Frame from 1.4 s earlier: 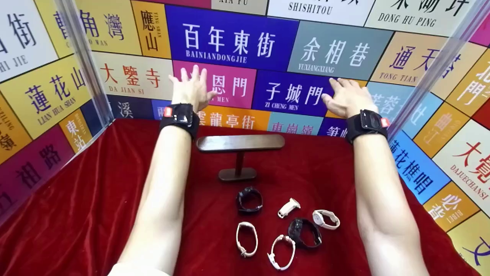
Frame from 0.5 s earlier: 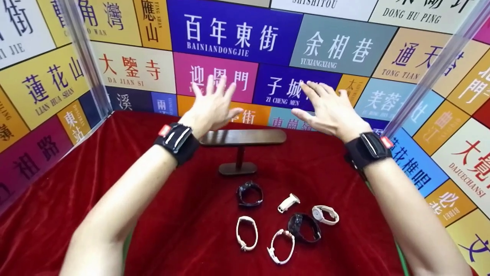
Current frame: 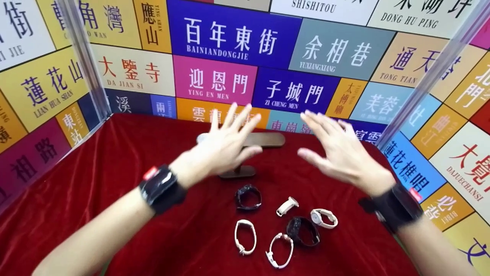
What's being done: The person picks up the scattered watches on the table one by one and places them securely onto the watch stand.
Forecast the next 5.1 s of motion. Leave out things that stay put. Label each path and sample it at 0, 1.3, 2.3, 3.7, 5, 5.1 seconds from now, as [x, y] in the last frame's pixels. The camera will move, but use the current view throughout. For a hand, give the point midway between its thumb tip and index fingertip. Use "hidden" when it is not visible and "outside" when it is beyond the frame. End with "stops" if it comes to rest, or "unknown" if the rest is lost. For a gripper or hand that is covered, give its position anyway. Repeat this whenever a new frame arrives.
black digital sports watch: [303, 232] [303, 232] [295, 199] [229, 155] [201, 141] [204, 141]
left hand: [265, 128] [259, 229] [260, 203] [233, 154] [207, 141] [209, 141]
right hand: [304, 130] [291, 221] [294, 192] [270, 187] [275, 135] [275, 135]

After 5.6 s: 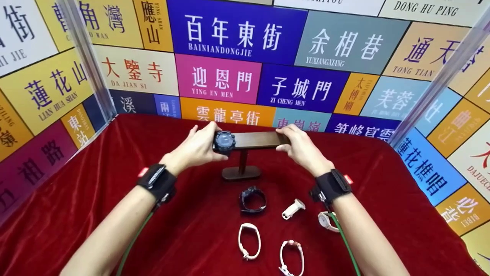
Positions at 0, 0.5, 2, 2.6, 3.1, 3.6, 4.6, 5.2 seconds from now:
black digital sports watch: [224, 142] [240, 141] stops
black digital sports watch: [253, 200] [253, 200] [253, 200] [248, 197] [254, 175] [263, 202] [265, 215] [268, 269]
left hand: [229, 143] [244, 141] [232, 195] [234, 203] [240, 192] [263, 191] [267, 217] [264, 263]
right hand: [279, 136] [280, 136] [251, 178] [251, 192] [259, 173] [269, 199] [281, 215] [273, 259]

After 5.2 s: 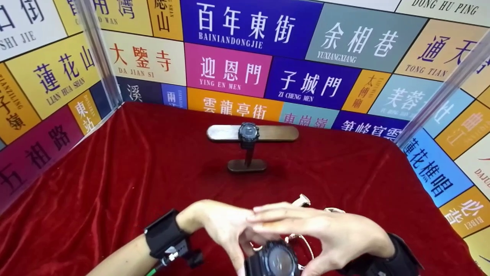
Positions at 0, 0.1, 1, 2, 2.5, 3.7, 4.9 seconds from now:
black digital sports watch: [277, 261] [280, 264] [293, 207] [308, 130] [298, 132] [269, 132] [267, 133]
left hand: [271, 255] [269, 261] [268, 197] [231, 128] stops
right hand: [283, 252] [282, 256] [300, 208] [311, 127] [300, 128] [273, 131] [282, 134]

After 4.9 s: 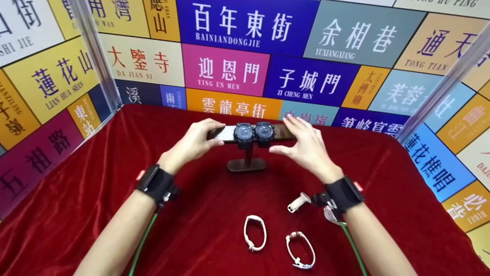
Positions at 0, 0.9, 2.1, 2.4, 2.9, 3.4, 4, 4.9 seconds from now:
white watch with round gold-rimmed face: [300, 250] [300, 250] [298, 212] [289, 215] [290, 214] [277, 246] [279, 259] [285, 234]
left hand: [230, 131] [260, 182] [279, 198] [299, 208] [303, 211] [285, 247] [270, 258] [285, 210]
right hand: [281, 133] [287, 214] [296, 208] [293, 219] [296, 223] [296, 236] [284, 254] [291, 231]

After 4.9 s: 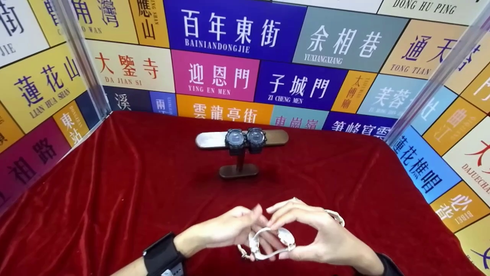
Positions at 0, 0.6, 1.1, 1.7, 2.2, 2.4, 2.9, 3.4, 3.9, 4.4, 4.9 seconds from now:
white watch with round gold-rimmed face: [276, 242] [296, 166] [297, 141] [288, 136] [285, 135] [285, 135] [286, 135] [283, 135] [274, 136] stops
left hand: [276, 216] [219, 133] [220, 137] [219, 137] [219, 137] [219, 137] [220, 137] [220, 138] [220, 138] [219, 137] [224, 139]
right hand: [281, 238] [298, 165] [299, 138] [288, 135] [283, 134] [282, 134] [284, 135] [282, 134] [274, 135] [272, 136] [305, 155]

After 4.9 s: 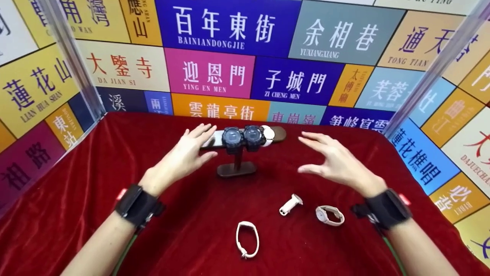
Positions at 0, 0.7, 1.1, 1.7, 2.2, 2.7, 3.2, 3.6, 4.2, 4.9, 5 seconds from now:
white watch with angular face: [330, 215] [330, 215] [323, 216] [304, 192] [284, 194] [265, 193] [188, 143] [190, 138] [193, 139] [200, 140] [201, 140]
left hand: [221, 139] [249, 211] [252, 216] [267, 200] [284, 186] [269, 184] [196, 142] [198, 137] [202, 136] [207, 135] [208, 135]
right hand: [303, 152] [324, 216] [324, 213] [304, 191] [286, 192] [267, 191] [288, 133] [284, 131] stops

